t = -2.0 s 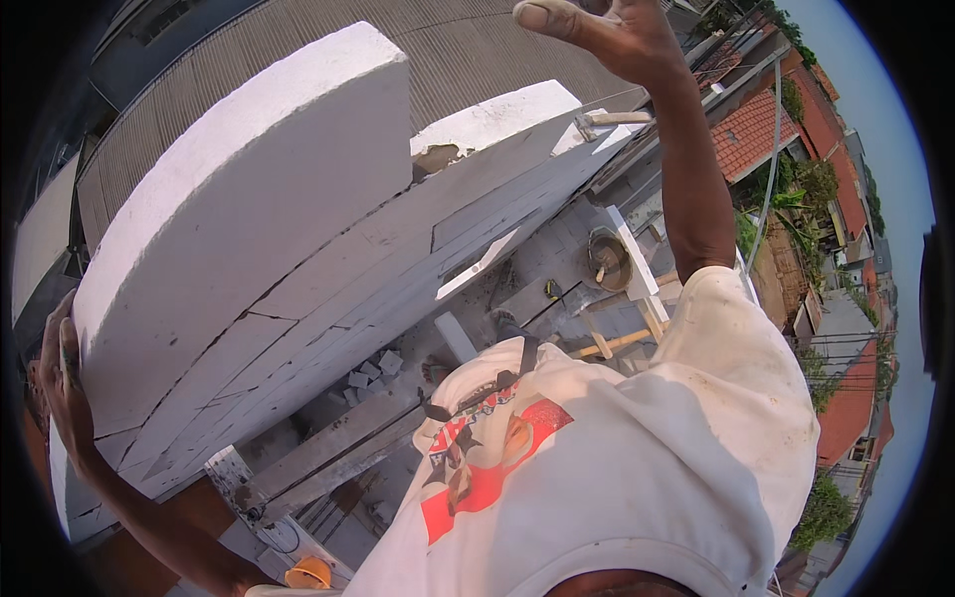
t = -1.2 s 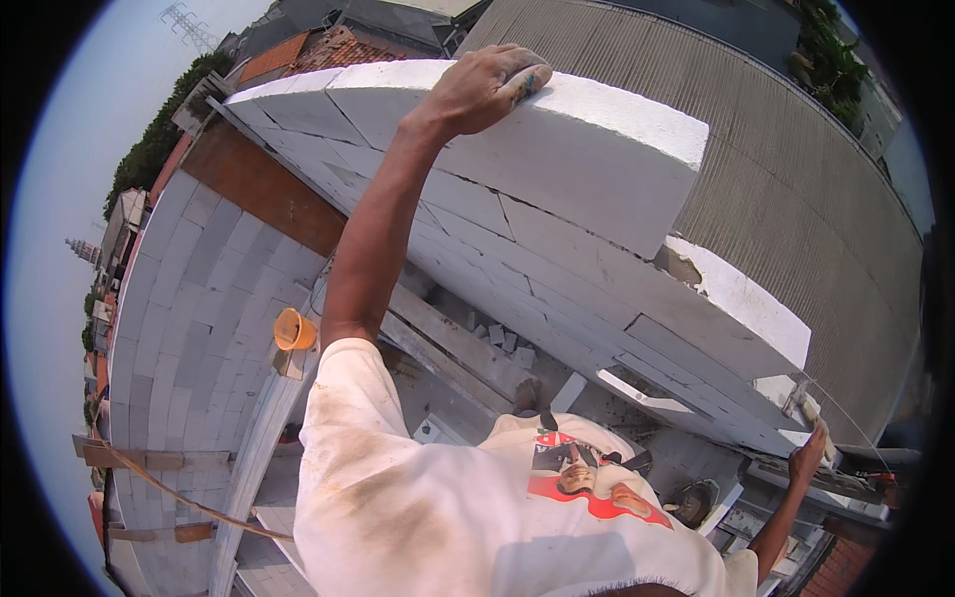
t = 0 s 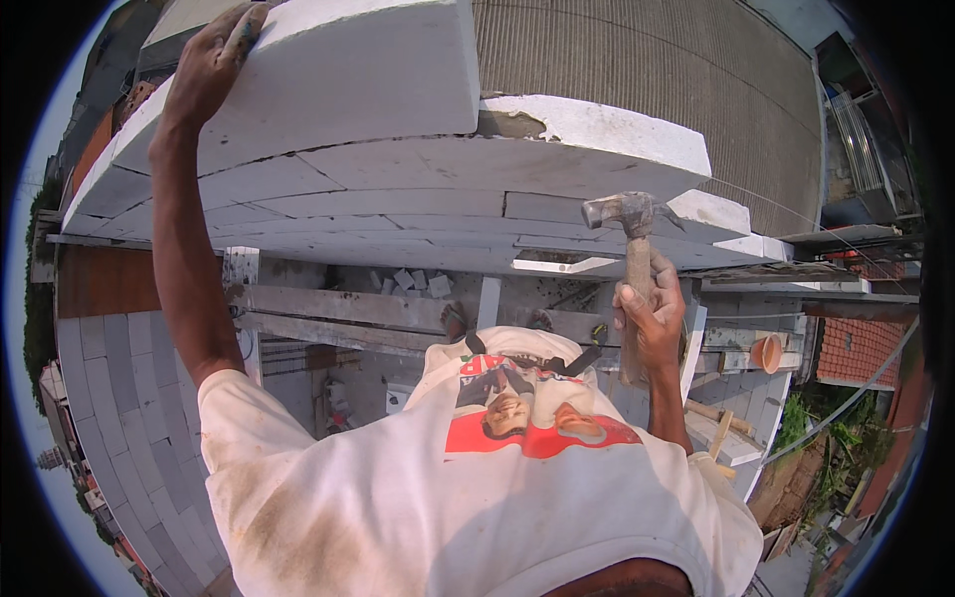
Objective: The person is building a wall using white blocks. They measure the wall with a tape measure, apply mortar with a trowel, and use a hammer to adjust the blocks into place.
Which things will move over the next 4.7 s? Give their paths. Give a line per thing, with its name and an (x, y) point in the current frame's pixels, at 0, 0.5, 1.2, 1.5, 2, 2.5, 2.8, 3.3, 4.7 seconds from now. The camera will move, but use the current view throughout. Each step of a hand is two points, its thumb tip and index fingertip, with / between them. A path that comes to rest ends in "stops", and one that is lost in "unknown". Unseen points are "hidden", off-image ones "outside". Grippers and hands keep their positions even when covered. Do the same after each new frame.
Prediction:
claw hammer with wooden handle: (639, 272) (528, 177) (536, 176) (542, 180) outside outside outside hidden (640, 216)
left hand: (248, 22)/(258, 6) (251, 23)/(259, 6) (251, 22)/(260, 7) (262, 23)/(271, 7) (222, 39)/(237, 30) (226, 36)/(239, 31) (233, 34)/(244, 32) (174, 78)/(182, 71) (223, 108)/(223, 41)
right hand: (621, 288)/(641, 253) (512, 179)/(557, 136) (510, 182)/(557, 140) (520, 185)/(560, 137) outside outside outside unknown

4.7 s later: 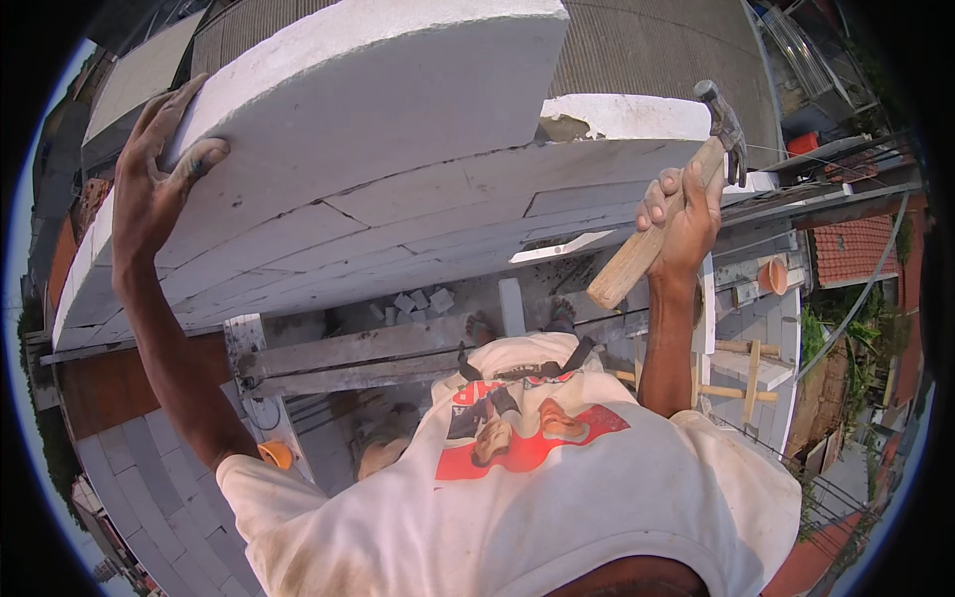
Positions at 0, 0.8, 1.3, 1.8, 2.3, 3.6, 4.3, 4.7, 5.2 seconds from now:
claw hammer with wooden handle: (685, 191) (628, 174) (640, 154) outside outside (607, 419) (611, 346) (627, 308) (624, 318)
left hand: (230, 164)/(198, 88) (224, 159)/(191, 90) (239, 162)/(193, 91) (181, 218)/(138, 152) (183, 209)/(143, 147) (500, 300)/(498, 284) (531, 371)/(515, 352) (514, 368)/(505, 333) (514, 374)/(507, 342)
right hand: (688, 167)/(694, 143) (611, 154)/(625, 121) (628, 146)/(633, 105) unknown

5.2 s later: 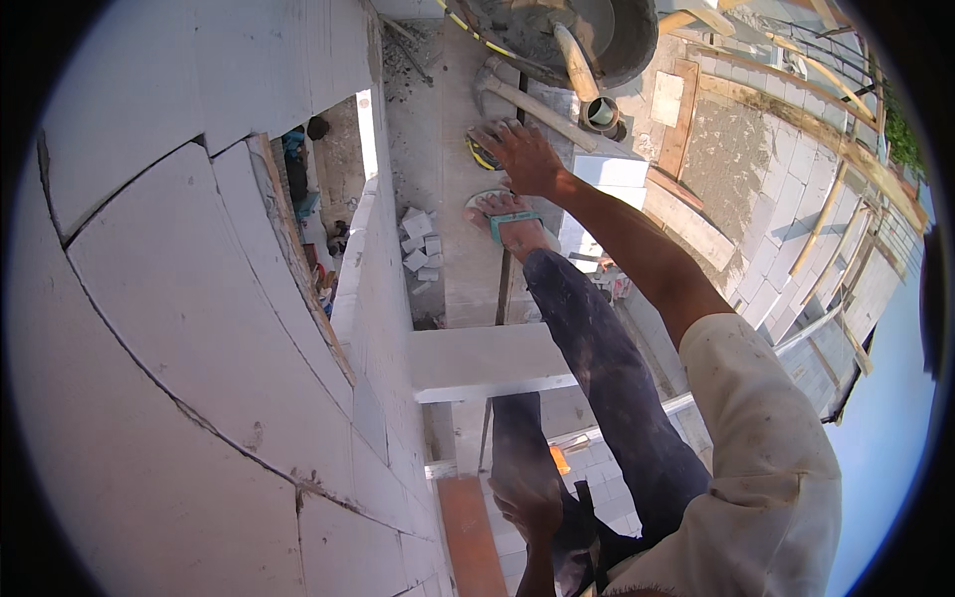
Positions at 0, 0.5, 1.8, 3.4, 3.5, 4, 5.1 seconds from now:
yellow and black tape measure: (483, 151) (511, 299) outside hidden hidden hidden hidden
left hand: (554, 483)/(510, 469) (566, 458)/(502, 437) outside unknown
right hand: (507, 162)/(483, 126) (517, 329)/(510, 260) unknown

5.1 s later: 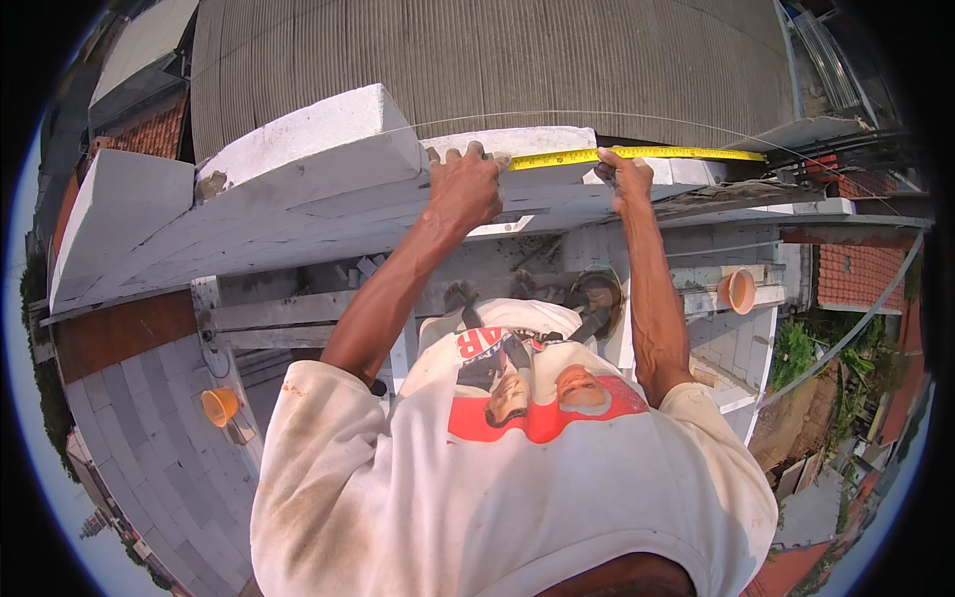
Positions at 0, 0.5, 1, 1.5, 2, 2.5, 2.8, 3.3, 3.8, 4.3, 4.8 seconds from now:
yellow and black tape measure: (489, 164) (363, 191) (365, 192) (364, 192) (364, 204) (411, 301) (465, 288) (452, 296) (205, 308) (76, 311) (69, 212)
left hand: (491, 190)/(504, 160) (364, 221)/(374, 189) (369, 219)/(377, 186) (369, 221)/(376, 185) (374, 235)/(373, 197) (424, 323)/(417, 276) (463, 304)/(466, 264) (456, 285)/(455, 273) (188, 320)/(188, 287) (70, 327)/(63, 285) (81, 245)/(59, 177)
right hand: (601, 150)/(607, 152) (605, 151)/(611, 149) (606, 150)/(611, 147) (607, 151)/(611, 148) (612, 147)/(617, 149) (568, 223)/(559, 223) (517, 261)/(505, 263) (502, 275)/(501, 268) (551, 267)/(555, 268) (549, 296)/(552, 290) (538, 307)/(541, 302)

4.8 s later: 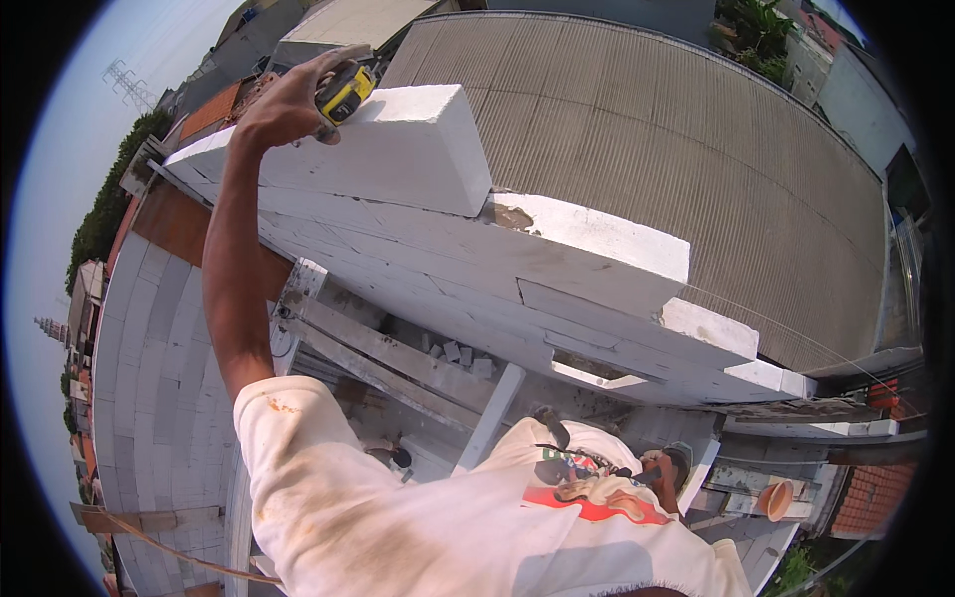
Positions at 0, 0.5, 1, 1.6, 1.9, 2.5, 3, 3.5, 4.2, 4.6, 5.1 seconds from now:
yellow and black tape measure: (343, 93) (347, 88) (403, 94) hidden hidden hidden hidden hidden hidden hidden hidden
mortar trowel with wooden handle: (653, 477) (653, 477) (653, 477) (653, 477) (652, 474) (673, 487) (789, 407) (754, 395) (662, 478) (655, 481) (688, 470)
left hand: (330, 136)/(358, 51) (349, 126)/(380, 50) (432, 122)/(412, 33) (557, 450)/(554, 421) (544, 443)/(545, 403) (544, 447)/(541, 408) (548, 451)/(541, 412) (545, 450)/(543, 414) (550, 447)/(549, 412) (543, 443)/(547, 405) (551, 448)/(549, 413)
right hand: (640, 460)/(643, 456) (614, 490)/(617, 490) (617, 487)/(619, 484) (614, 491)/(612, 494) (640, 470)/(636, 480) (649, 498)/(646, 496) (770, 434)/(778, 428) (732, 410)/(739, 406) (643, 478)/(640, 484) (637, 479)/(637, 485) (669, 477)/(666, 477)

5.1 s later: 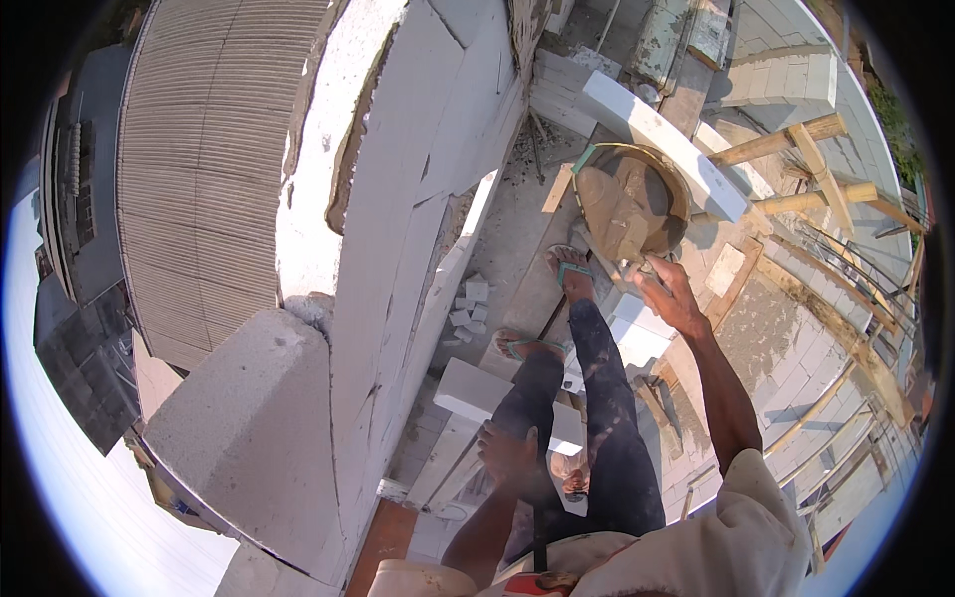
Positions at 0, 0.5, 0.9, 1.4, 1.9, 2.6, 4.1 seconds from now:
mortar trowel with wooden handle: (633, 251) (338, 236) (419, 268) (651, 235) (633, 227) outside (726, 304)
left hand: (531, 430)/(482, 425) (537, 426)/(489, 423) (535, 426)/(488, 423) (525, 431)/(477, 424) (525, 432)/(474, 422) (537, 414)/(489, 413) outside
right hand: (633, 281)/(632, 269) (502, 192)/(434, 153) (518, 271)/(502, 252) (647, 249)/(657, 250) (634, 248)/(639, 246) outside/(475, 4) (717, 361)/(735, 340)

